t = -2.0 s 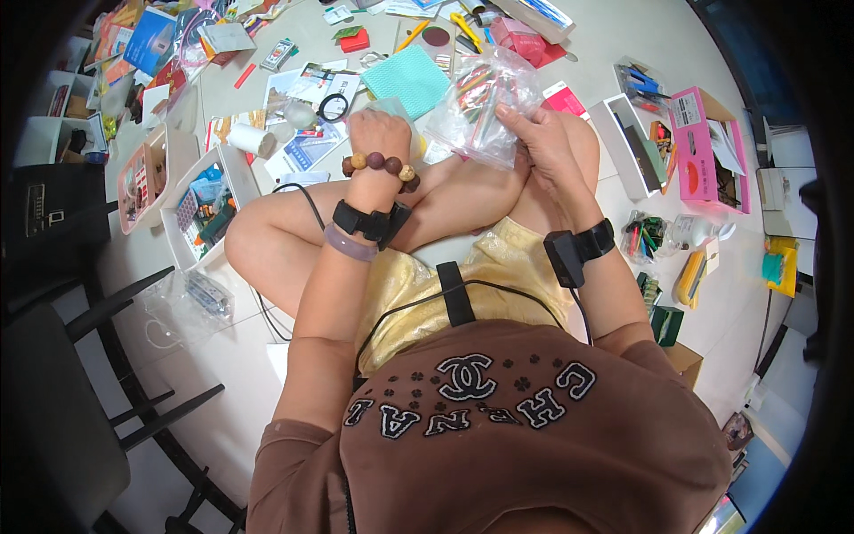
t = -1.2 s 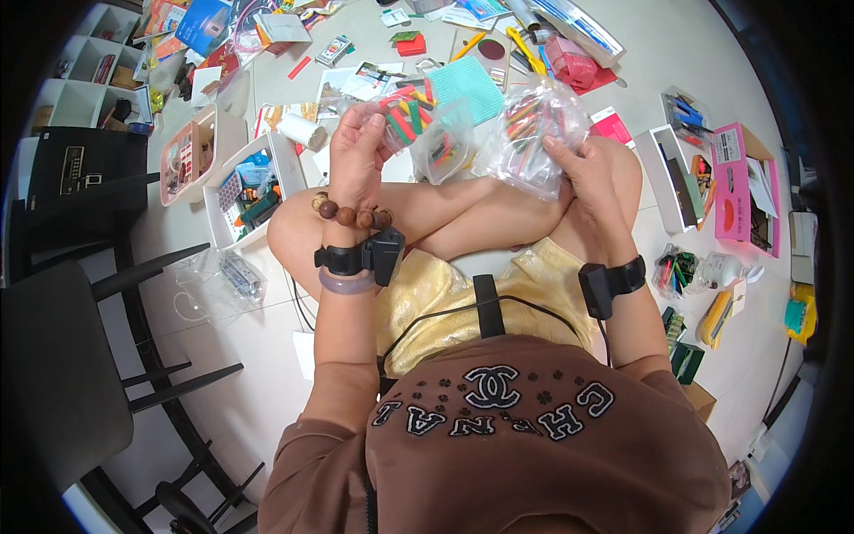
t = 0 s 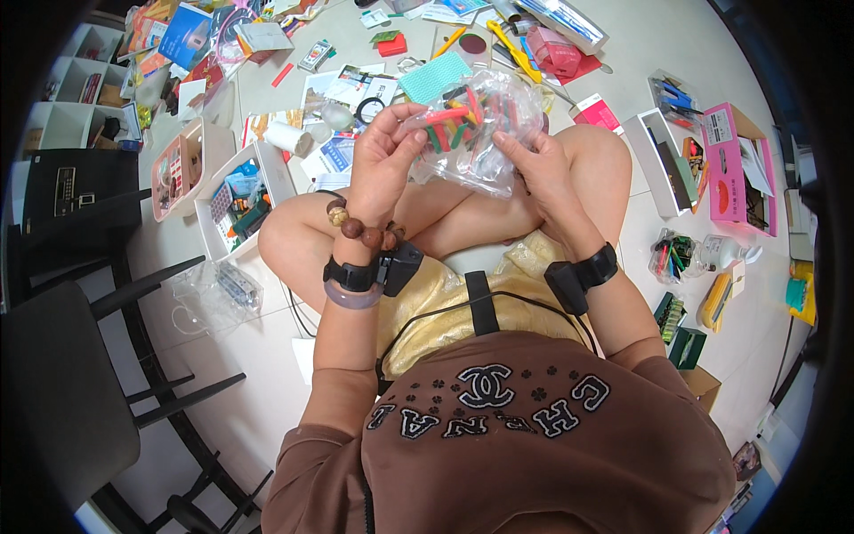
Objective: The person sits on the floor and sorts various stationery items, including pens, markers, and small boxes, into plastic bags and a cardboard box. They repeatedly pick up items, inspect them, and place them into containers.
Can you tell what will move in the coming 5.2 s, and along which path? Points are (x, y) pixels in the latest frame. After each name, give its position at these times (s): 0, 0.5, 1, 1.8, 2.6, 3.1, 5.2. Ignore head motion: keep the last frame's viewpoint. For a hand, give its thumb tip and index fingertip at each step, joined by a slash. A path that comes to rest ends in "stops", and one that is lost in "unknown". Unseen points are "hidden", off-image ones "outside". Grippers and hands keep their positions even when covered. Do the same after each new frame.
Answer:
bundle of clear bags of coloured sticks: (486, 133) (494, 131) (506, 132) (534, 128) (534, 127) (529, 128) (505, 164)
small bag of red, green and yellow sticks: (454, 121) (491, 127) (504, 126) (536, 128) (536, 129) (531, 132) hidden
small bag of yellow, green and black sticks: hidden hidden hidden hidden hidden (388, 119) (500, 215)
left hand: (424, 134)/(425, 108) (492, 176)/(504, 146) (492, 197)/(509, 176) (430, 153)/(433, 141) (418, 152)/(415, 146) (348, 128)/(344, 111) (504, 164)/(482, 120)
right hand: (498, 135)/(497, 143) (524, 140)/(509, 152) (521, 140)/(508, 130) (552, 129)/(540, 124) (551, 131)/(535, 125) (548, 135)/(534, 128) (515, 176)/(504, 170)

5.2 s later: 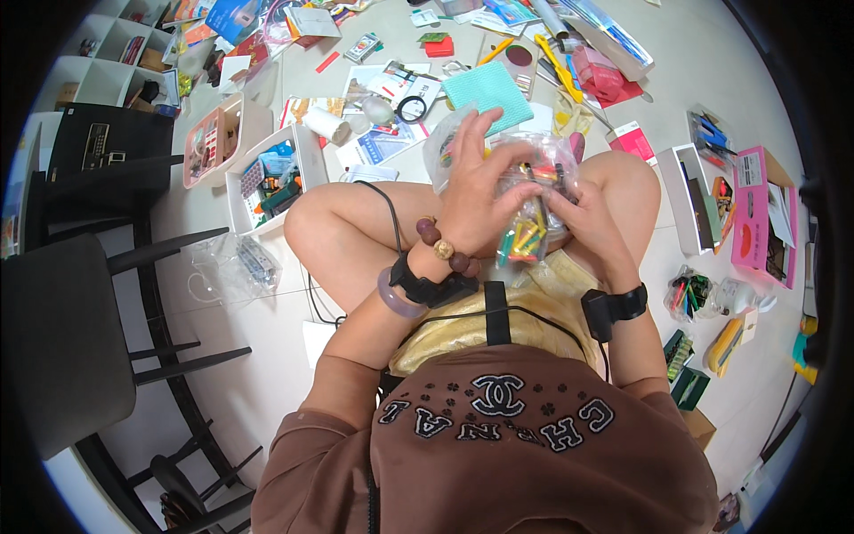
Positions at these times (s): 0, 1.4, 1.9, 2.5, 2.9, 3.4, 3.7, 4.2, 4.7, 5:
bundle of clear bags of coloured sticks: (538, 180) (547, 108) (551, 103) (523, 117) (553, 117) (560, 113) (563, 106) (560, 107) (560, 110) (548, 114)
small bag of yellow, green and black sticks: (526, 230) (548, 120) (547, 114) (521, 131) (556, 130) (560, 130) (563, 122) (559, 123) (559, 126) (544, 131)
large translucent zip bag: (444, 150) (444, 150) (444, 150) (444, 150) (444, 150) (461, 140) (452, 149) (458, 156) (456, 144) (457, 153)
left hand: (537, 180)/(521, 134) (389, 88)/(388, 85) (543, 106)/(541, 101) (524, 125)/(495, 83) (480, 129)/(481, 98) (454, 145)/(449, 145) (439, 149)/(429, 142) (445, 171)/(435, 157) (433, 134)/(427, 129) (382, 95)/(388, 102)
right hand: (546, 193)/(535, 186) (550, 107)/(547, 107) (544, 109)/(540, 107) (538, 126)/(528, 133) (560, 109)/(549, 101) (573, 107)/(559, 100) (578, 100)/(562, 93) (575, 102)/(558, 94) (571, 104)/(556, 97) (550, 109)/(542, 105)

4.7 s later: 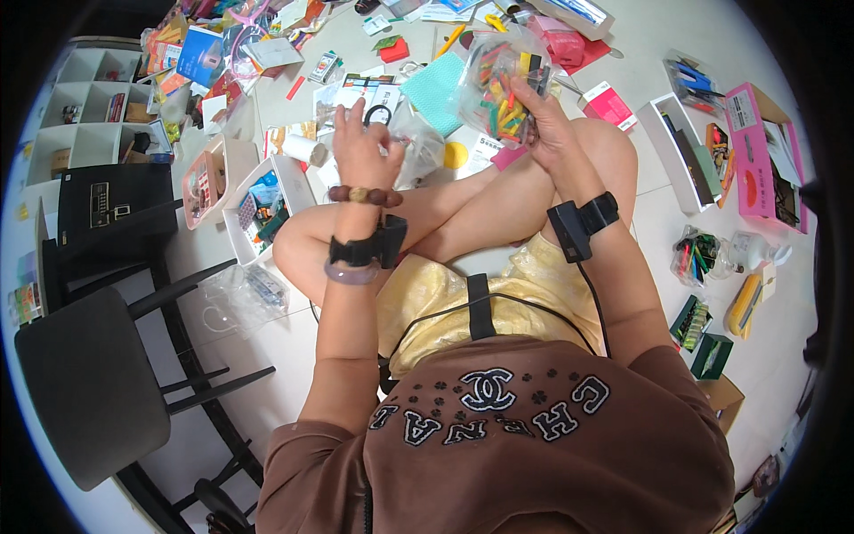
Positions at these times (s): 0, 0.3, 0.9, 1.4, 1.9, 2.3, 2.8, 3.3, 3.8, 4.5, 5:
bundle of clear bags of coloured sticks: (507, 89) (496, 97) (482, 112) (469, 119) (488, 103) (616, 114) (568, 79) (568, 70) (562, 67) stops
small bag of long green and red strips: hidden (364, 121) (461, 108) (459, 114) (480, 101) hidden hidden hidden hidden hidden hidden
left hand: (390, 142)/(384, 139) (323, 123)/(331, 127) (433, 66)/(428, 65) (461, 112)/(441, 89) (428, 97)/(441, 81) (185, 125)/(195, 118) (168, 244)/(173, 227) (266, 207)/(265, 199) (252, 340)/(255, 335) (250, 308)/(235, 308) (254, 314)/(255, 312)
right hand: (514, 81)/(503, 77) (494, 92)/(490, 89) (477, 114)/(474, 113) (474, 113)/(470, 114) (496, 95)/(488, 85) (634, 120)/(602, 116) (593, 76)/(553, 66) (585, 59)/(565, 66) (578, 52)/(561, 65) (571, 52)/(559, 66) (568, 61)/(554, 68)

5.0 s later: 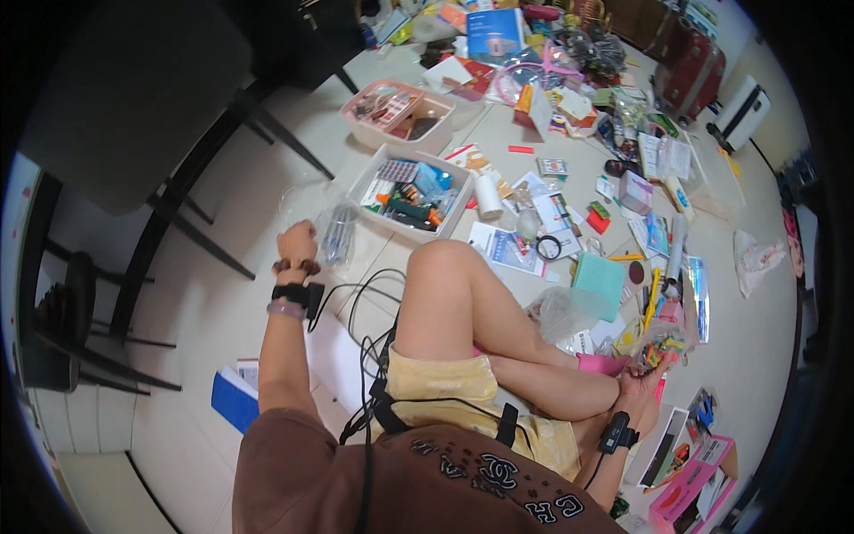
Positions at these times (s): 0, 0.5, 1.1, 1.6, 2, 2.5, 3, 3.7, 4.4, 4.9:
bundle of clear bags of coloured sticks: (659, 348) (655, 349) (653, 346) (661, 343) (659, 342) (658, 342) (657, 344) (645, 338) (600, 338) (583, 271)
small bag of long green and red strips: hidden hidden hidden hidden hidden hidden hidden (650, 334) (601, 333) (578, 268)
clear bag of pens: (327, 230) (333, 236) (361, 258) stops
left hand: (309, 236)/(311, 234) (323, 266)/(318, 256) (343, 301)/(344, 288) (339, 294)/(336, 295) (356, 292)/(359, 294) (349, 266)/(349, 263) (353, 265)/(353, 273) (315, 210)/(313, 208) (599, 334)/(607, 308) (585, 283)/(590, 275)
right hand: (671, 350)/(659, 343) (668, 350)/(655, 342) (666, 348)/(653, 338) (670, 347)/(654, 342) (672, 346)/(660, 339) (669, 345)/(657, 338) (660, 347)/(647, 342) (657, 339)/(645, 333) (608, 336)/(604, 321) (642, 286)/(603, 298)

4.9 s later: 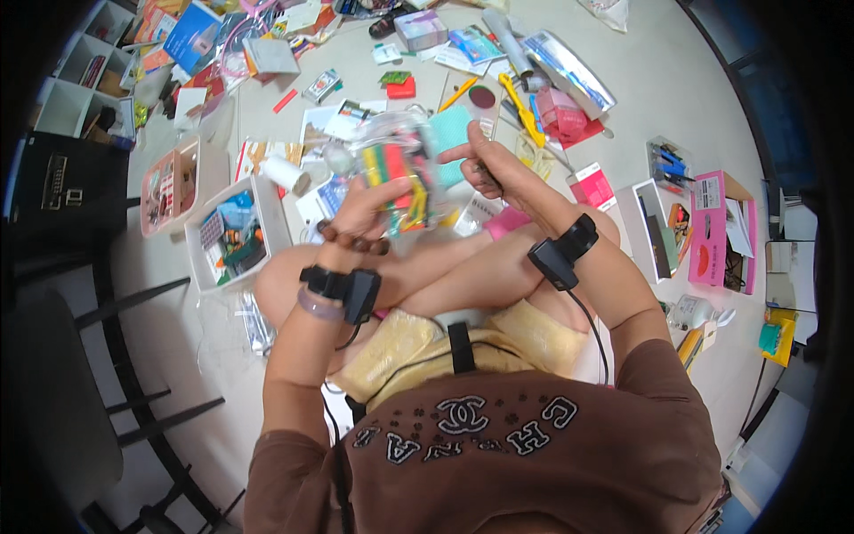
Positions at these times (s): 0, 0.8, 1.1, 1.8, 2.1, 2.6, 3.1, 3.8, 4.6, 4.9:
bundle of clear bags of coloured sticks: (395, 171) (323, 165) (335, 157) (382, 311) (323, 328) (307, 346) (309, 321) (315, 162) (300, 167) (304, 164)
small bag of long green and red strips: (387, 174) (316, 176) (327, 172) (367, 316) (313, 334) (303, 356) (302, 331) (301, 170) (290, 178) (295, 175)
small clear bag with grey packet: hidden (516, 21) (525, 35) (453, 180) (347, 204) (237, 204) (230, 251) stops
left hand: (405, 182)/(409, 163) (324, 171)/(331, 157) (335, 166)/(336, 146) (380, 331)/(385, 273) (328, 346)/(317, 289) (309, 360)/(299, 319) (314, 332)/(290, 286) (307, 169)/(302, 150) (296, 174)/(291, 158) (303, 170)/(299, 155)
right hand: (474, 124)/(448, 167) (519, 22)/(524, 26) (549, 22)/(552, 31) (465, 202)/(478, 219) (317, 227)/(338, 243) (191, 198)/(208, 198) (526, 69)/(512, 67) (558, 92)/(561, 95) (584, 107)/(590, 111) (584, 95)/(591, 100)

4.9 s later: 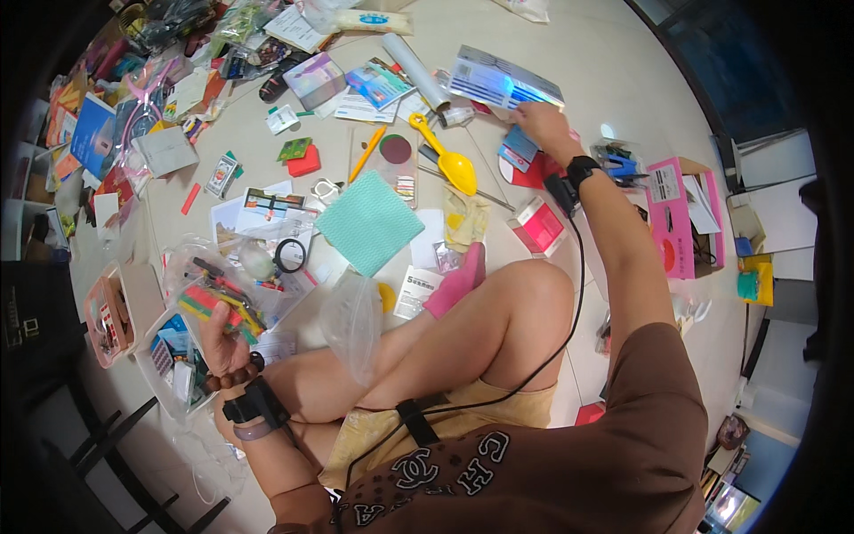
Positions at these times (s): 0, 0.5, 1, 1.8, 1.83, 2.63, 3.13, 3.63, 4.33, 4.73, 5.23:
bundle of clear bags of coloured sticks: (219, 294) (219, 301) (219, 303) (231, 288) (231, 287) (236, 271) (232, 273) (229, 275) (221, 280) (222, 287) (217, 294)
shiny blue holographic box: (507, 81) (560, 94) stops
roll of plastic film: (416, 72) (423, 65) (521, 79) stops
pink and white sachet: hidden hidden (485, 102) (480, 118) (480, 119) (268, 226) (140, 326) (179, 342) stops
colourful blue booklet: (379, 83) (379, 83) (379, 83) (379, 83) (379, 83) (379, 83) (379, 83) (379, 83) (379, 83) (380, 83) (405, 62)
left hand: (218, 305)/(211, 280) (219, 311)/(211, 287) (218, 313)/(210, 287) (224, 301)/(215, 276) (224, 301)/(215, 276) (240, 272)/(229, 247) (243, 266)/(230, 238) (227, 272)/(225, 250) (213, 286)/(215, 273) (217, 292)/(215, 280) (215, 298)/(216, 285)
right hand: (513, 115)/(522, 118) (461, 95)/(470, 93) (531, 109)/(544, 112) (494, 130)/(493, 128) (495, 133)/(493, 129) (266, 298)/(250, 304) (136, 413)/(126, 416) (337, 193)/(325, 183) (453, 126)/(469, 135) (430, 101)/(439, 85) (429, 85)/(432, 91)

